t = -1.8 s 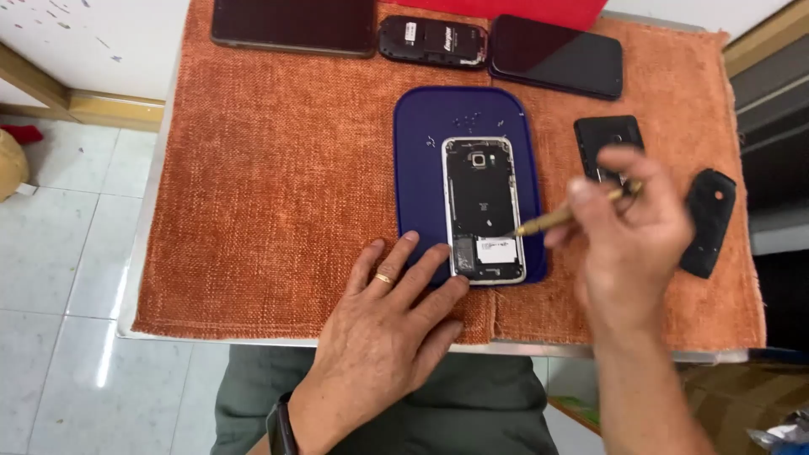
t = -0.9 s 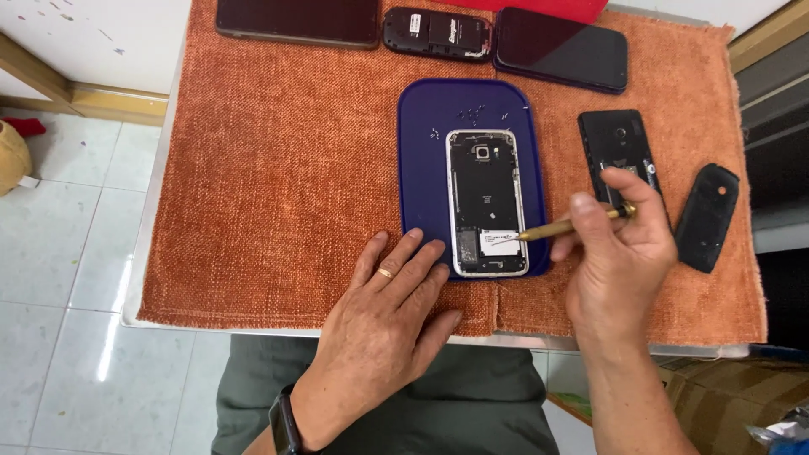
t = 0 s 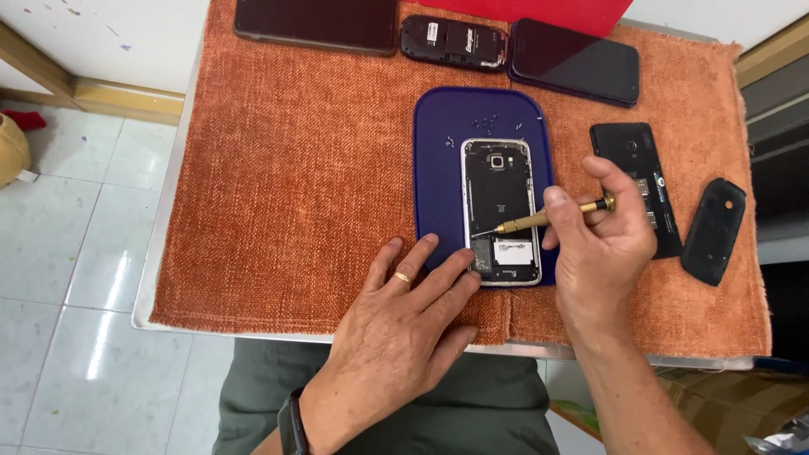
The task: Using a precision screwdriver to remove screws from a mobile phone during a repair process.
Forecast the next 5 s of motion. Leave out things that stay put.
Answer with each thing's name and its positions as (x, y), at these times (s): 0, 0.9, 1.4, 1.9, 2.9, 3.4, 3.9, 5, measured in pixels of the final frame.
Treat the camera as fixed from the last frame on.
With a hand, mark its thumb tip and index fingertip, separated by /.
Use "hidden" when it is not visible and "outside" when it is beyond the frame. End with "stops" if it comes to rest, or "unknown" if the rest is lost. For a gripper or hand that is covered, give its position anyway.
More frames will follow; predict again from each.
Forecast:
gold precision screwdriver: (542, 219) (538, 217) (540, 218) (551, 224) (567, 230) (570, 242) stops
left hand: (476, 327)/(476, 277) (475, 327)/(474, 277) (476, 327)/(469, 275) (467, 280)/(451, 245) (486, 248)/(485, 240) (484, 252)/(483, 241) stops
right hand: (551, 190)/(583, 161) (544, 187)/(570, 160) (546, 188)/(577, 162) (566, 193)/(595, 168) (585, 203)/(620, 176) (586, 216)/(635, 188) (586, 217)/(636, 193) (544, 227)/(608, 179)

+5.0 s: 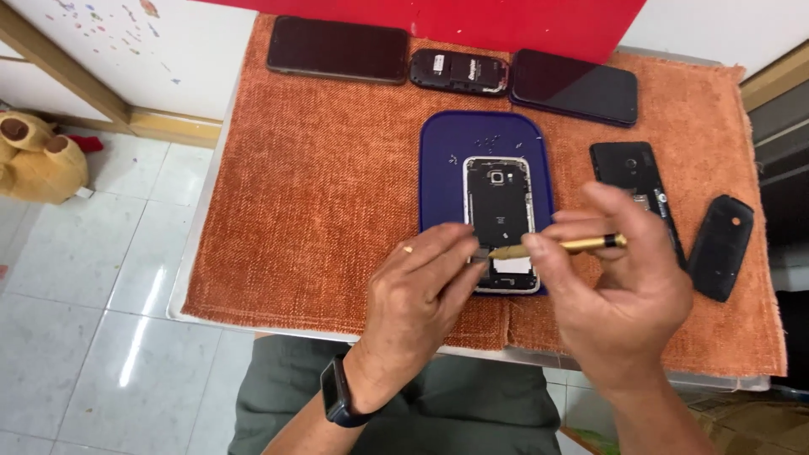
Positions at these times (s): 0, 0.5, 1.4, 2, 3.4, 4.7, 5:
gold precision screwdriver: (556, 246) (549, 223) (556, 217) (606, 265) (559, 264) (518, 228) (492, 227)
left hand: (483, 263)/(476, 243) (473, 260)/(460, 230) (478, 245)/(483, 230) (488, 269)/(492, 257) (482, 262)/(476, 230) (478, 301)/(477, 286) (475, 303)/(473, 288)
right hand: (533, 233)/(589, 188) (545, 204)/(596, 160) (566, 196)/(610, 156) (583, 243)/(675, 213) (543, 273)/(589, 220) (485, 225)/(491, 190) (478, 234)/(456, 187)

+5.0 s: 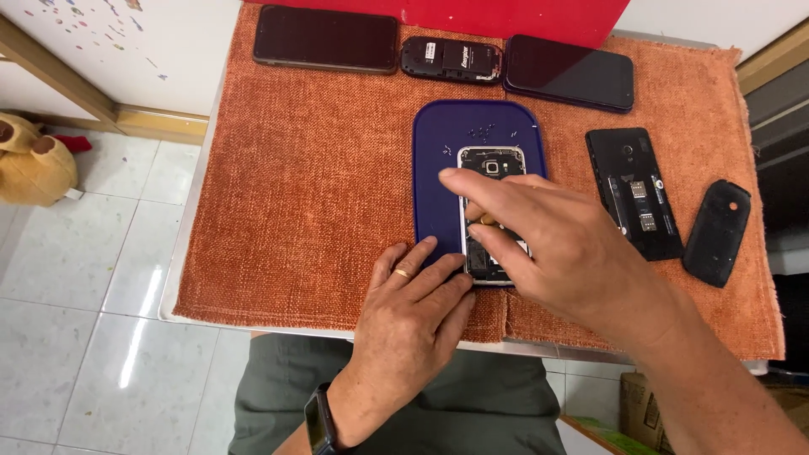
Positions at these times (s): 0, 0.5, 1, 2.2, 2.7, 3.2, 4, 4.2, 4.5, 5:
gold precision screwdriver: (488, 217) (497, 208) (492, 209) (497, 189) hidden hidden hidden (497, 207) (479, 206) (469, 220)
left hand: (473, 295)/(470, 280) (473, 296)/(472, 279) (488, 233)/(488, 202) (493, 213)/(484, 170) (493, 198)/(497, 155) (502, 210)/(529, 185) (521, 206)/(541, 185) (475, 235)/(492, 197) (467, 303)/(466, 289) (468, 320)/(470, 298)
right hand: (474, 224)/(450, 177) (471, 216)/(456, 171) (463, 221)/(465, 149) (695, 204)/(697, 184) unknown

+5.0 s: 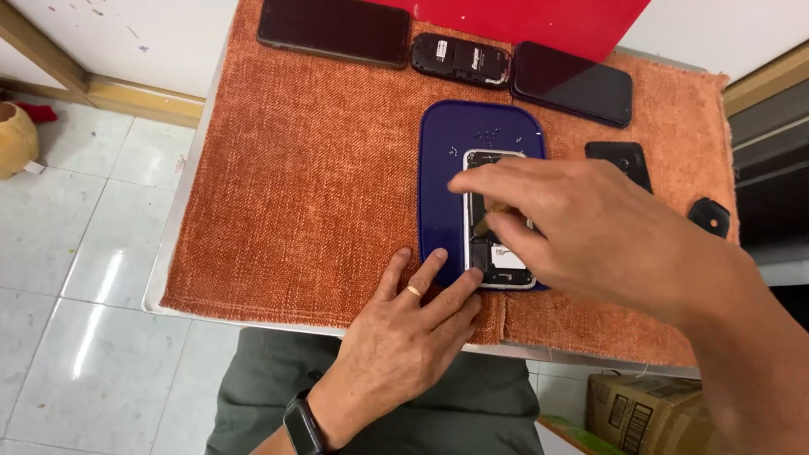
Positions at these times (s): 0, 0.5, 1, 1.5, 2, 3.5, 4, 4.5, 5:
left hand: (476, 322)/(477, 300) (501, 360)/(486, 308) (504, 351)/(486, 305) (481, 349)/(487, 303) (463, 313)/(479, 246) (434, 319)/(487, 291) (464, 339)/(489, 308) stops
right hand: (494, 219)/(457, 192) (479, 200)/(449, 179) (499, 192)/(459, 169) (487, 170)/(477, 158) (503, 139)/(473, 103) (484, 207)/(462, 188) (483, 221)/(456, 205) (484, 243)/(445, 219) (481, 227)/(470, 202)

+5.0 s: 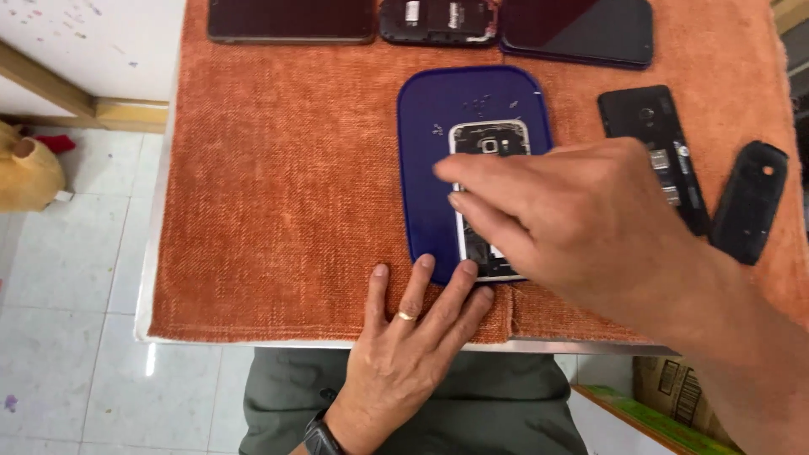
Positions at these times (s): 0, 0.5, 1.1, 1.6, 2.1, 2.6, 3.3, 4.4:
gold precision screwdriver: hidden (481, 223) (466, 232) (456, 233) (449, 235) (469, 204) (498, 157) hidden
left hand: (468, 323)/(491, 290) (459, 323)/(480, 294) (482, 340)/(493, 306) (487, 347)/(488, 306) (492, 349)/(486, 307) (496, 351)/(486, 308) (496, 351)/(488, 305) (504, 353)/(488, 309)
right hand: (461, 199)/(443, 171) (493, 224)/(443, 181) (477, 223)/(445, 187) (472, 232)/(450, 204) (451, 209)/(409, 170) (436, 211)/(411, 186) (445, 207)/(429, 195) (457, 205)/(415, 182)

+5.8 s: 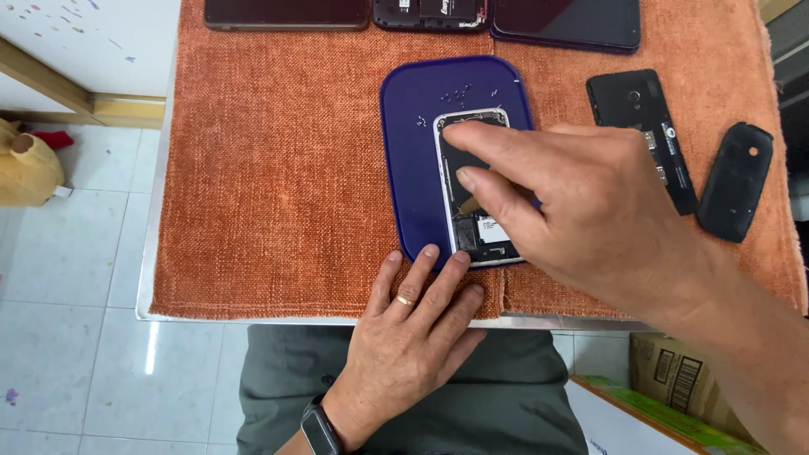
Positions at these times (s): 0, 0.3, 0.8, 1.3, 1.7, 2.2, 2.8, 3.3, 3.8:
gold precision screwdriver: (473, 205) (471, 203) (469, 205) (495, 128) hidden hidden hidden hidden hidden
left hand: (486, 328)/(478, 291) (488, 327)/(479, 290) (488, 327)/(478, 290) (481, 330)/(475, 293) (460, 324)/(445, 270) (480, 340)/(457, 241) (474, 333)/(459, 244) (471, 334)/(464, 243) (463, 330)/(473, 257)
right hand: (462, 170)/(451, 136) (457, 173)/(448, 136) (458, 173)/(448, 144) (426, 182)/(394, 154) (450, 187)/(409, 173) (453, 202)/(395, 183) (437, 199)/(410, 174) (446, 186)/(413, 168) (458, 193)/(423, 179)

